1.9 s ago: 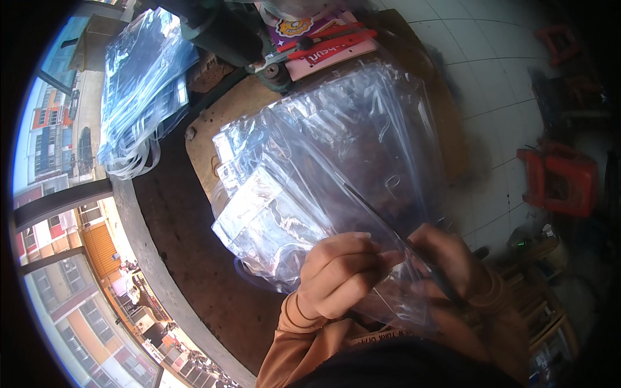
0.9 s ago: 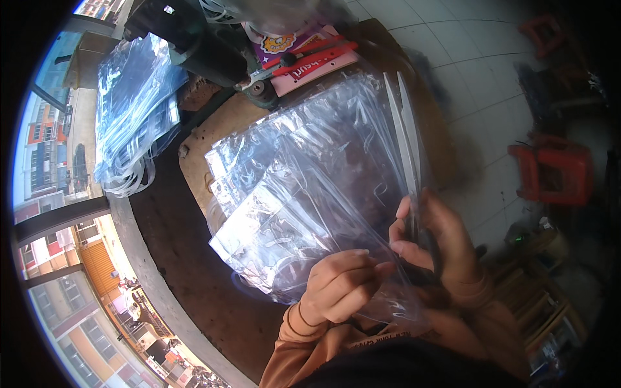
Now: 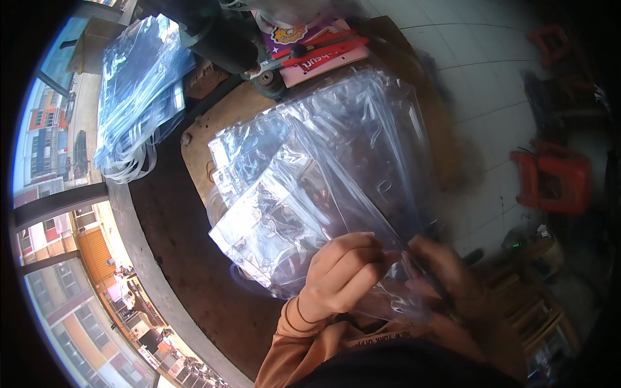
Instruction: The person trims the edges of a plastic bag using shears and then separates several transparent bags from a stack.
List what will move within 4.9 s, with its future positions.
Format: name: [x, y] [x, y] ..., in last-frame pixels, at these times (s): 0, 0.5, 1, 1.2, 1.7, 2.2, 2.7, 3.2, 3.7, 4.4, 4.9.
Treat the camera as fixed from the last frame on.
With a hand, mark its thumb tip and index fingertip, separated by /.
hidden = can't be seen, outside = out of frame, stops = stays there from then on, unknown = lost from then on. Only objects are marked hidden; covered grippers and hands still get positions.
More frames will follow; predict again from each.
black-handled metal shears: [406, 248] [404, 249] [400, 247] [398, 244] [399, 244] [431, 226] [397, 170] stops
clear plastic bag with handles: [310, 213] [310, 214] [310, 213] [310, 213] [310, 214] [303, 218] [307, 223] [315, 220] [305, 250] [312, 243] [317, 223]
left hand: [391, 257]/[381, 261] [391, 257]/[377, 259] [384, 257]/[374, 259] [389, 258]/[376, 259] [391, 257]/[374, 261] [375, 256]/[364, 257] [374, 265]/[384, 268] [383, 286]/[399, 282] [373, 273]/[399, 279] [395, 283]/[417, 297] [391, 334]/[392, 286]
right hand: [403, 288]/[405, 263] [399, 287]/[399, 259] [404, 293]/[400, 257] [402, 290]/[400, 255] [397, 286]/[397, 255] [410, 255]/[420, 211] [398, 242]/[394, 218] [403, 225]/[404, 222] [425, 190]/[439, 167] [381, 252]/[376, 249] [398, 219]/[393, 220]

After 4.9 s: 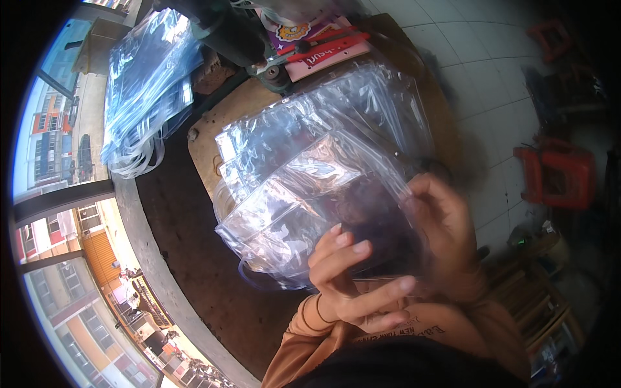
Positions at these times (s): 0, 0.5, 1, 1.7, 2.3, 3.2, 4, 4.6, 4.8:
clear plastic bag with handles: [325, 209] [313, 224] [331, 210] [332, 205] [359, 201] [343, 206] [337, 202] stops
left hand: [401, 321]/[401, 270] [358, 246]/[335, 208] [407, 238]/[367, 189] [401, 233]/[372, 191] [420, 262]/[432, 241] [310, 183]/[287, 155] [297, 184]/[298, 180] [283, 178]/[282, 177] [285, 174]/[284, 177]
right hand: [405, 204]/[400, 207] [381, 259]/[372, 229] [425, 223]/[394, 222] [436, 203]/[402, 211] [437, 170]/[411, 162] [452, 150]/[455, 125] [410, 138]/[398, 122] [410, 132]/[399, 122] [397, 138]/[388, 124]

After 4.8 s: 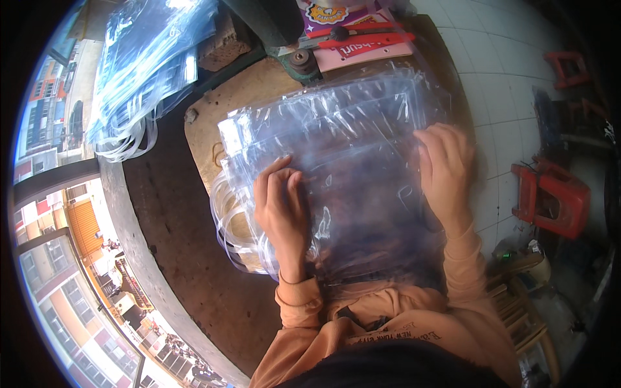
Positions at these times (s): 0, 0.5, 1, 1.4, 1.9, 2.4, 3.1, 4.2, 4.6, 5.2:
clear plastic bag with handles: [349, 211] [347, 217] [349, 213] [348, 213] [348, 215] [345, 211] [343, 201] [358, 178] [362, 178] [355, 172]
left hand: [294, 173]/[292, 175] [292, 171]/[292, 171] [291, 172]/[291, 173] [292, 171]/[292, 172] [291, 171]/[290, 171] [294, 172]/[292, 173] [263, 155]/[247, 157] [353, 245]/[351, 241] [353, 253]/[343, 255] [328, 226]/[339, 212]
right hand: [419, 151]/[414, 135] [323, 170]/[316, 167] [415, 121]/[422, 120] [358, 158]/[357, 143] [355, 155]/[356, 150] [412, 120]/[418, 117] [415, 205]/[430, 173] [414, 253]/[424, 243] [412, 255]/[424, 255] [417, 187]/[416, 183]

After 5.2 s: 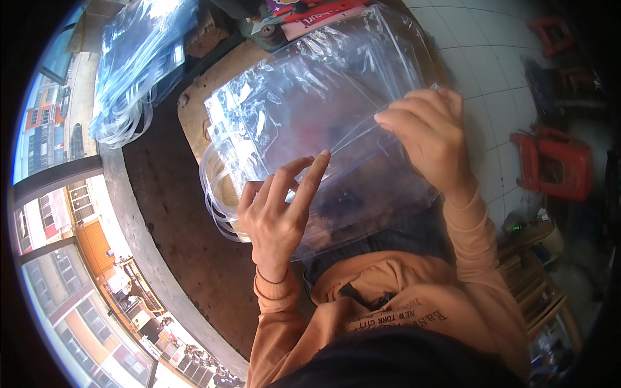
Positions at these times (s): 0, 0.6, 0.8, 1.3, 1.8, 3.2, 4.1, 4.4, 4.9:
black-handled metal shears: [397, 121] [397, 121] [397, 121] [397, 121] [397, 121] [451, 99] [432, 63] stops
clear plastic bag with handles: [325, 116] [319, 121] [320, 121] [326, 123] [312, 91] [321, 138] [316, 131] hidden hidden
stack of clear plastic bags: [335, 179] [335, 179] [335, 179] [335, 179] [335, 179] [335, 179] [335, 179] [310, 127] [310, 128]
left hand: [309, 176]/[315, 157] [301, 162]/[287, 169] [281, 179]/[264, 178] [244, 181]/[240, 183] [178, 245]/[178, 249] [362, 216]/[379, 178] [304, 190]/[285, 166] [251, 181]/[219, 172] [257, 171]/[240, 164]
right hand: [391, 125]/[387, 119] [372, 91]/[371, 95] [368, 83]/[370, 88] [452, 132]/[466, 121] [405, 134]/[423, 105] [487, 106]/[482, 94] [439, 99]/[454, 77] [412, 112]/[426, 93] [403, 100]/[423, 87]

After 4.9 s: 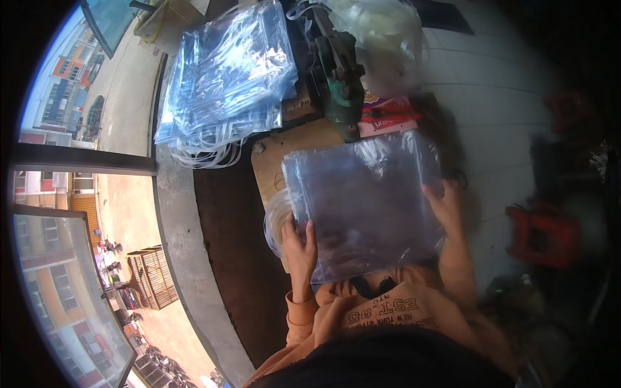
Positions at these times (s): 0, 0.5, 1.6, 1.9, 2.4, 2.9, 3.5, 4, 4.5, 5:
stack of clear plastic bags: [364, 207] [363, 209] [352, 228] [362, 196] [357, 183] [353, 187] [341, 189] [355, 185] [356, 182] [356, 178]
left hand: [309, 222]/[292, 212] [305, 223]/[285, 216] [250, 222]/[249, 195] [256, 217]/[239, 183] [265, 225]/[235, 202] [268, 220]/[241, 203] [266, 220]/[240, 206] [265, 218]/[238, 203] stops
right hand: [423, 188]/[438, 179] [418, 191]/[430, 177] [456, 185]/[441, 165] [465, 178]/[467, 133] [445, 211]/[464, 136] [448, 210]/[503, 154] [439, 220]/[483, 203] [443, 224]/[474, 227] [449, 221]/[475, 195] [446, 222]/[486, 186]

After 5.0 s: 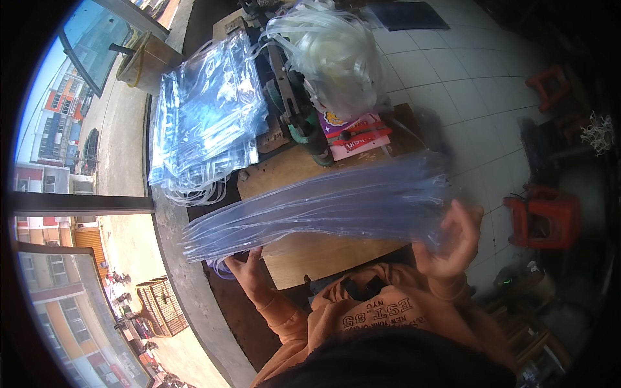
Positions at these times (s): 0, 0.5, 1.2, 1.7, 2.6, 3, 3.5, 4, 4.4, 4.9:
stack of clear plastic bags: [325, 206] [324, 201] [325, 212] [322, 213] [344, 230] [341, 234] stops
clear plastic bag with handles: hidden hidden hidden hidden hidden [208, 109] [203, 105] [175, 98] [301, 222] [326, 207]
left hand: [257, 245]/[228, 232] [256, 244]/[233, 229] [251, 246]/[229, 233] [254, 246]/[230, 233] [292, 232]/[284, 230] [285, 235]/[263, 231] [250, 117]/[241, 110] [172, 137]/[182, 130] [411, 294]/[405, 265] [383, 247]/[394, 224]
right hand: [415, 237]/[450, 199] [413, 241]/[433, 215] [430, 255]/[443, 190] [423, 241]/[442, 165] [400, 198]/[406, 179] [404, 189]/[417, 167] [407, 204]/[413, 187] [402, 206]/[403, 196] [403, 236]/[377, 211] [423, 236]/[408, 221]

